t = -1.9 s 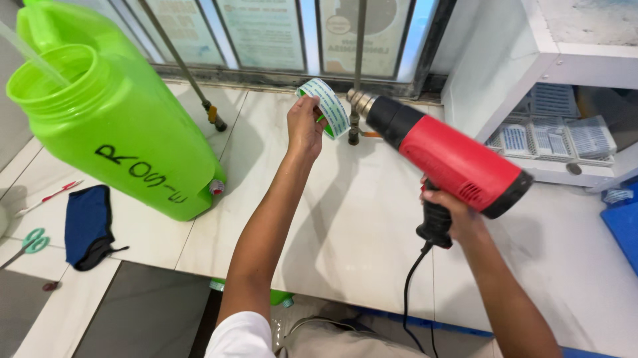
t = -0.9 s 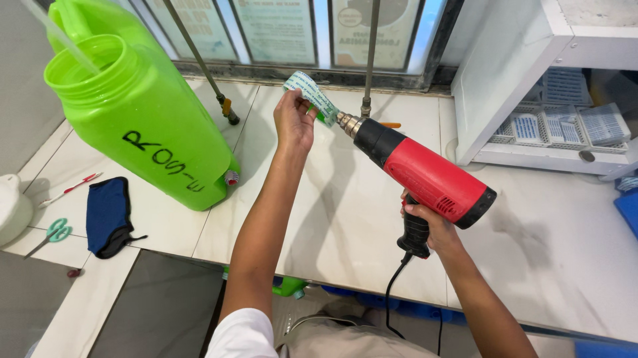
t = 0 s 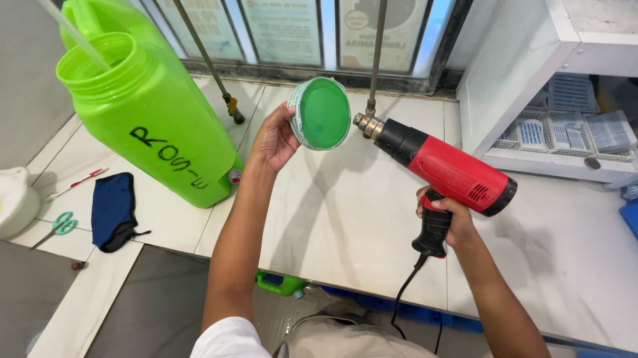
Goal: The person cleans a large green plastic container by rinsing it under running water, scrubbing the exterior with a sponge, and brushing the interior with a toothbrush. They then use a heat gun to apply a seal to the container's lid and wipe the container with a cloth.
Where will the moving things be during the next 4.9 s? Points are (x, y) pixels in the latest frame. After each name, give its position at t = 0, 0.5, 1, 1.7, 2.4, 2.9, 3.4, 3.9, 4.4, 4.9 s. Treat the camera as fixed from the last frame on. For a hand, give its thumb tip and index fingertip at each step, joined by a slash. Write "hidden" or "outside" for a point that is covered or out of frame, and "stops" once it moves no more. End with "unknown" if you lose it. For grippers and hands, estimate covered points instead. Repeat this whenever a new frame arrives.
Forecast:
red and black heat gun: (449, 174) (452, 152) (441, 155) (416, 173) (403, 193) (437, 188) (434, 178) (428, 167) (456, 165) outside
round green lid with printed seal band: (321, 113) (326, 123) (320, 117) (298, 110) (300, 108) (307, 105) (304, 123) (266, 139) (275, 157) (281, 169)
left hand: (292, 107)/(297, 100) (303, 117)/(307, 114) (298, 109)/(308, 105) (276, 110)/(291, 107) (274, 107)/(294, 94) (332, 134)/(329, 122) (306, 155)/(303, 144) (244, 159)/(253, 139) (284, 176)/(284, 167) (533, 163)/(537, 162)
right hand: (436, 204)/(424, 198) (440, 184)/(426, 179) (432, 193)/(418, 182) (402, 208)/(401, 195) (393, 224)/(402, 218) (413, 220)/(413, 206) (413, 213)/(408, 197) (427, 204)/(409, 196) (445, 201)/(434, 187) outside

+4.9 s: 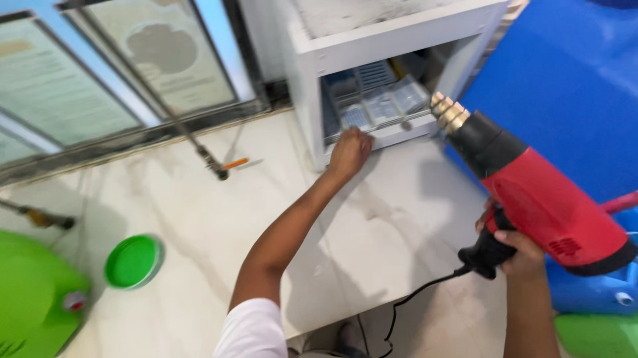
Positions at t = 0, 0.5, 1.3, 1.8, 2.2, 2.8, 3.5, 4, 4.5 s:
red and black heat gun: (538, 199) (538, 216) (242, 140) outside outside outside outside outside outside
left hand: (369, 143)/(372, 140) (380, 99)/(380, 89) outside outside outside outside outside outside outside
right hand: (502, 238)/(496, 200) (507, 247)/(506, 211) (256, 185)/(227, 161) outside outside outside outside outside outside

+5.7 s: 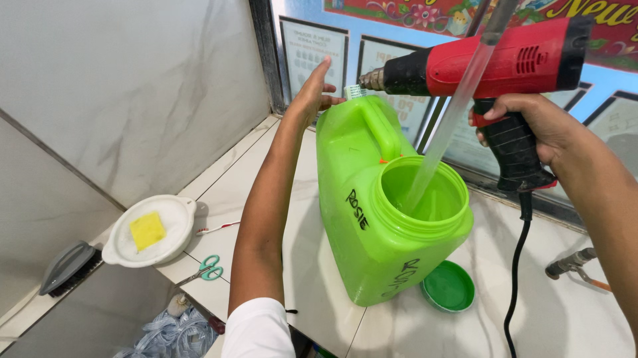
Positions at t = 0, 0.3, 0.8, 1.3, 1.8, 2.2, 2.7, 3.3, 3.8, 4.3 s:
red and black heat gun: (482, 66) (487, 61) (544, 90) outside hidden hidden hidden hidden hidden hidden
blue and black cloth: (273, 274) (273, 274) (273, 274) (273, 274) (273, 274) (273, 274) (257, 259) (80, 330) outside (48, 348)
left hand: (327, 60)/(324, 68) (318, 59)/(318, 67) (245, 142)/(246, 118) outside (501, 308)/(505, 298) (358, 304)/(353, 299) (257, 259)/(255, 256) (68, 265)/(59, 264) outside (35, 324)/(94, 304)
right hand: (492, 116)/(480, 113) (494, 110)/(482, 108) (547, 141)/(524, 126) outside outside outside (314, 295)/(306, 282) (101, 302)/(93, 279) (52, 320)/(44, 306) (51, 324)/(54, 310)

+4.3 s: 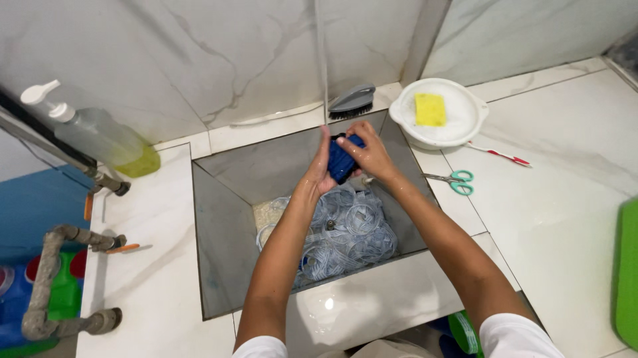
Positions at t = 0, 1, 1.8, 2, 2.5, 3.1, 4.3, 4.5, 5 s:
blue and black cloth: (344, 157) (401, 189) (613, 315) outside outside outside outside outside outside
left hand: (325, 131)/(357, 143) (394, 168)/(386, 157) (599, 285)/(591, 242) outside outside outside outside outside outside
right hand: (339, 139)/(345, 130) (413, 183)/(410, 167) outside outside outside outside outside outside outside

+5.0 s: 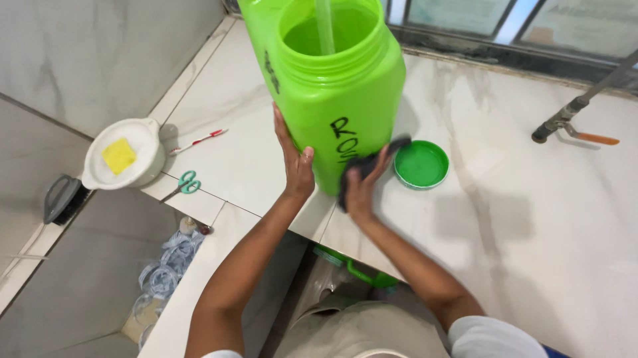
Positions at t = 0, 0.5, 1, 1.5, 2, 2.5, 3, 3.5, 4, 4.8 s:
round green lid with printed seal band: (421, 164) (421, 164) (421, 164) (421, 164) (421, 164) (421, 164) (421, 164) (421, 164) (429, 166) (254, 239)
blue and black cloth: (369, 167) (304, 141) (289, 32) (284, 45) (273, 14) (279, 72) (328, 205) (551, 275) (594, 255) (391, 133)
left hand: (310, 148)/(278, 110) (292, 163)/(301, 136) (308, 44)/(312, 14) (297, 60)/(288, 37) (295, 7)/outside (298, 36)/(312, 28) (338, 180)/(333, 165) (521, 311)/(535, 302) (432, 180)/(401, 142) (254, 252)/(228, 231)
right hand: (352, 169)/(387, 149) (300, 151)/(319, 123) (413, 123)/(441, 89) (412, 132)/(438, 98) (415, 131)/(441, 97) (419, 134)/(449, 103) (397, 135)/(418, 111) (517, 258)/(538, 235) (571, 218)/(604, 210) (354, 131)/(354, 111)

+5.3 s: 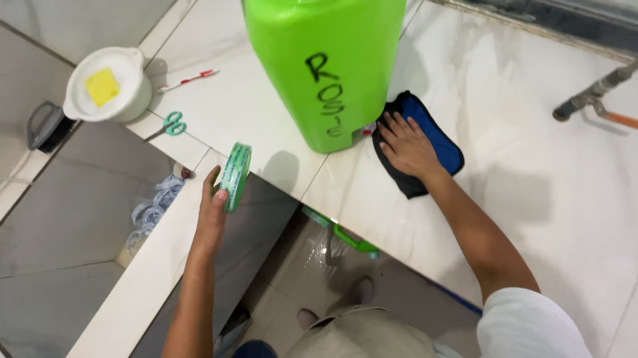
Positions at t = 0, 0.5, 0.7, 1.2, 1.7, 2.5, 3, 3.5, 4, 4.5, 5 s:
round green lid with printed seal band: (235, 177) (226, 216) (204, 225) (151, 244) (136, 192) (93, 164) (69, 194) (111, 207) (92, 213) (139, 185) (200, 149)
blue and black cloth: (419, 145) (307, 167) (321, 173) (414, 206) (318, 162) (230, 65) (223, 44) (279, 85) (240, 134) (187, 130) (187, 130)
left hand: (221, 194)/(217, 169) (217, 229)/(218, 196) (197, 237)/(199, 202) (160, 248)/(167, 211) (151, 203)/(160, 176) (121, 180)/(91, 170) (105, 194)/(67, 207) (97, 209)/(130, 210) (68, 212)/(124, 200) (118, 178)/(165, 165) (169, 139)/(222, 121)
right hand: (383, 146)/(380, 125) (278, 170)/(275, 147) (297, 176)/(294, 152) (387, 191)/(399, 168) (296, 149)/(306, 126) (204, 64)/(204, 51) (200, 50)/(194, 34) (259, 89)/(255, 71) (203, 130)/(203, 110) (188, 173)/(185, 152) (287, 167)/(278, 148)

